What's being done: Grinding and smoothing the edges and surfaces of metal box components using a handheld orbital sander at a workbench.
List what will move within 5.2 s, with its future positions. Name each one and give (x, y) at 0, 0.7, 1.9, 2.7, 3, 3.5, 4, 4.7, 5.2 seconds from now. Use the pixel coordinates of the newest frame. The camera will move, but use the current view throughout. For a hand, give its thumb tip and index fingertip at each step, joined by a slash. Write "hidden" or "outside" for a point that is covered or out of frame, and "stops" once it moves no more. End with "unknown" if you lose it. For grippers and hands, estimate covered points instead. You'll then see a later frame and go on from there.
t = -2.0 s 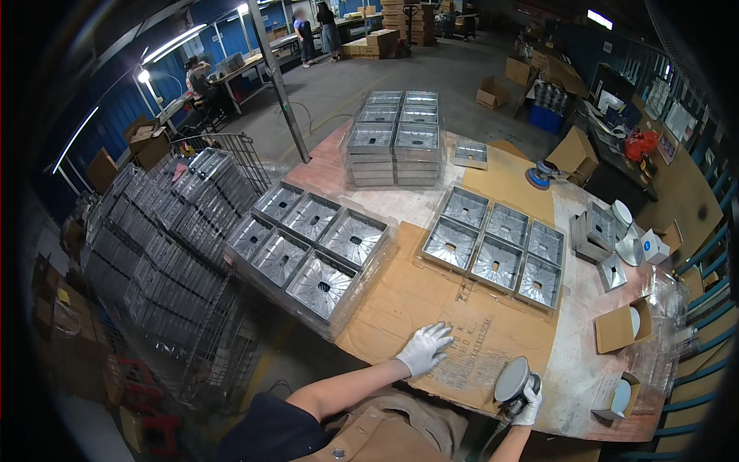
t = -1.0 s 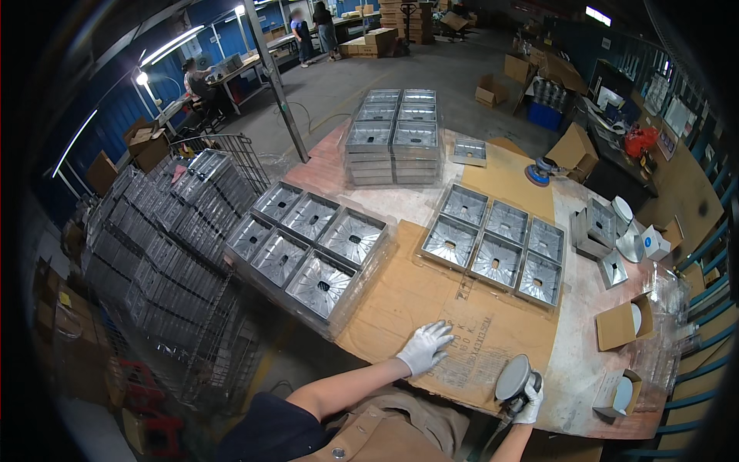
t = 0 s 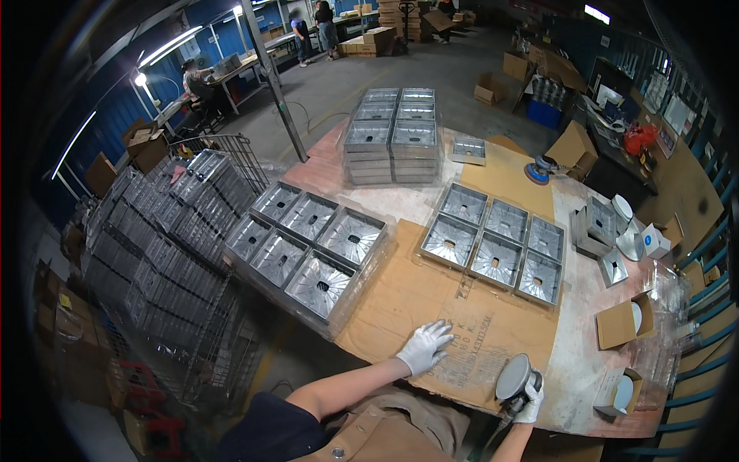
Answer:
left hand: (446, 353)/(452, 335) (445, 353)/(451, 335) (445, 353)/(452, 335) (445, 353)/(451, 335) (445, 353)/(451, 335) (445, 353)/(451, 335) (445, 352)/(451, 334) (441, 355)/(447, 337) (490, 403)/(505, 362)
right hand: (526, 383)/(534, 369) (526, 382)/(534, 369) (526, 382)/(534, 369) (526, 382)/(534, 368) (526, 382)/(534, 368) (526, 383)/(534, 369) (526, 381)/(534, 367) (542, 383)/(533, 374) (522, 370)/(516, 358)

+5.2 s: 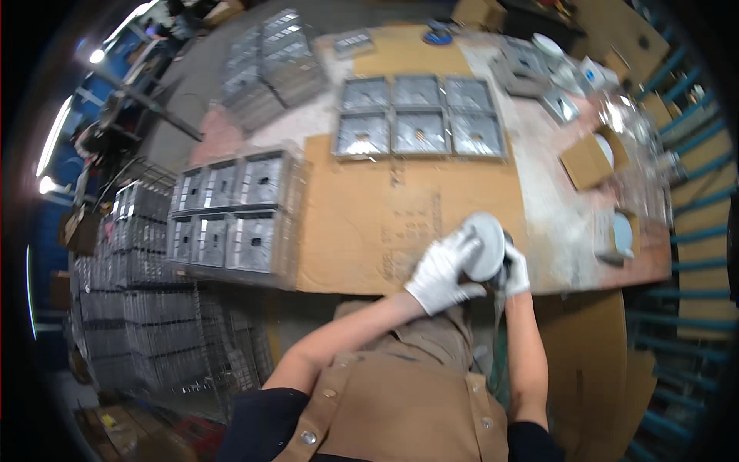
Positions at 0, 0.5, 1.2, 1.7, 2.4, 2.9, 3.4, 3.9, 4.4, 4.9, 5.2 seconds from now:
left hand: (477, 289)/(474, 239) (476, 264)/(456, 228) (468, 259)/(461, 230) (469, 259)/(461, 229) (470, 260)/(460, 230) (481, 263)/(460, 227) stops
right hand: (500, 241)/(489, 230) (483, 252)/(485, 237) stops

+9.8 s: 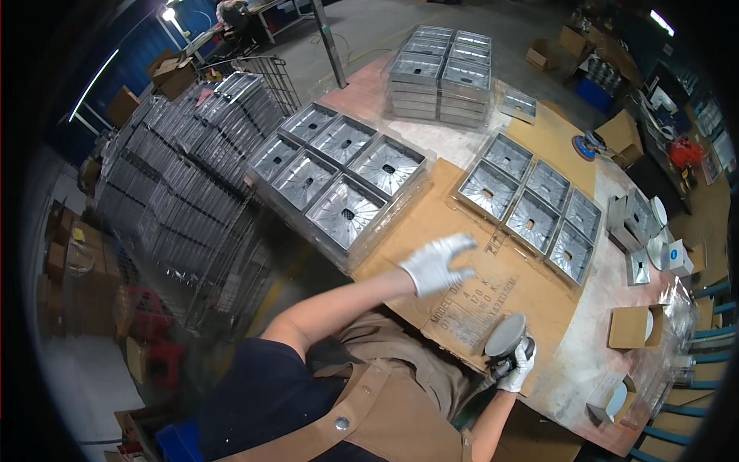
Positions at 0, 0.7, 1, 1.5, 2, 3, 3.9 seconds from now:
left hand: (474, 275)/(473, 243) (399, 192)/(392, 182) (387, 184)/(382, 171) (376, 183)/(368, 167) (386, 197)/(380, 189) (369, 224)/(364, 220) (368, 223)/(363, 219)

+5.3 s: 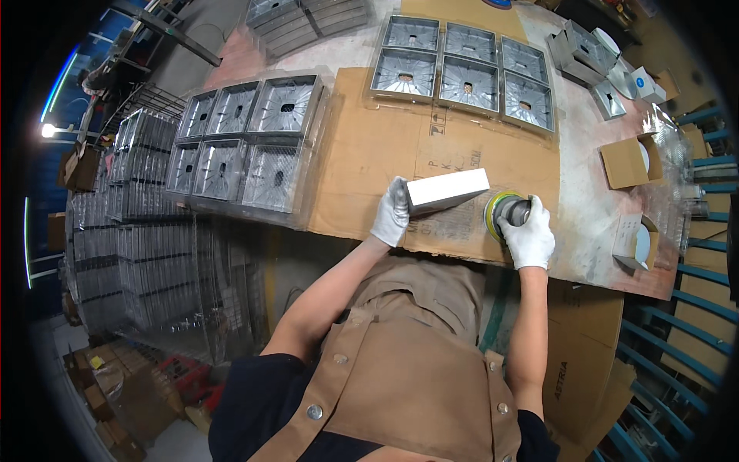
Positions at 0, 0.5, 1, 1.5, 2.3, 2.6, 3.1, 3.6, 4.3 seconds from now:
grey and yellow orbital sander: (509, 214) (511, 216) (503, 237) (506, 217) (526, 236) (481, 250) (520, 225) (529, 242) (512, 239)
square metal box with center hole: (447, 192) (455, 207) (455, 208) (457, 209) (465, 214) stops
left hand: (404, 186)/(408, 187) (444, 240)/(442, 234) (434, 191)/(438, 176) (437, 190)/(442, 176) (470, 182)/(471, 156) (442, 193)/(446, 180) (441, 190)/(450, 182) (473, 188)/(464, 152) (443, 191)/(449, 182)
right hand: (504, 221)/(533, 196) (505, 219)/(533, 196) (503, 246)/(525, 214) (508, 227)/(515, 196) (523, 245)/(548, 211) (485, 269)/(488, 230) (521, 237)/(529, 207) (529, 254)/(552, 220) (515, 252)/(522, 222)

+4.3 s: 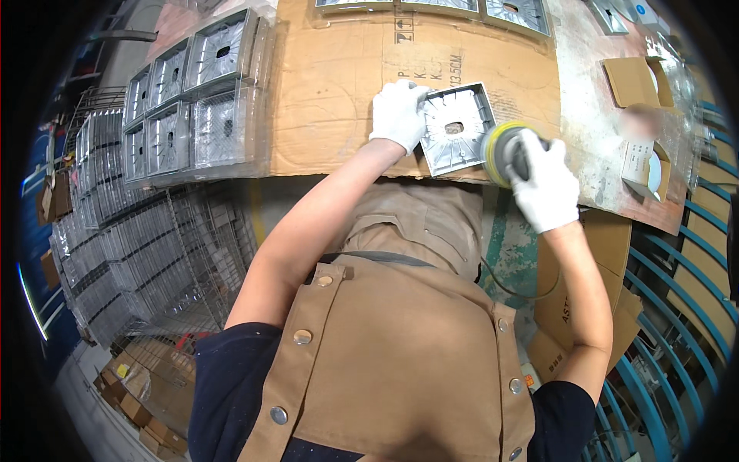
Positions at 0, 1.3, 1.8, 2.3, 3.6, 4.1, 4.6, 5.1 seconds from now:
grey and yellow orbital sander: (512, 155) (527, 149) (541, 146) (528, 145) hidden (531, 139) (520, 128) (491, 129)
left hand: (421, 104)/(427, 93) (424, 101)/(430, 92) (481, 175)/(487, 144) (473, 160)/(476, 151) (444, 156)/(438, 132) (456, 154)/(445, 133) (452, 158)/(452, 137) (451, 149)/(447, 131)
right hand: (517, 170)/(522, 134) (529, 161)/(537, 126) (537, 153)/(576, 123) (522, 151)/(554, 130) unknown

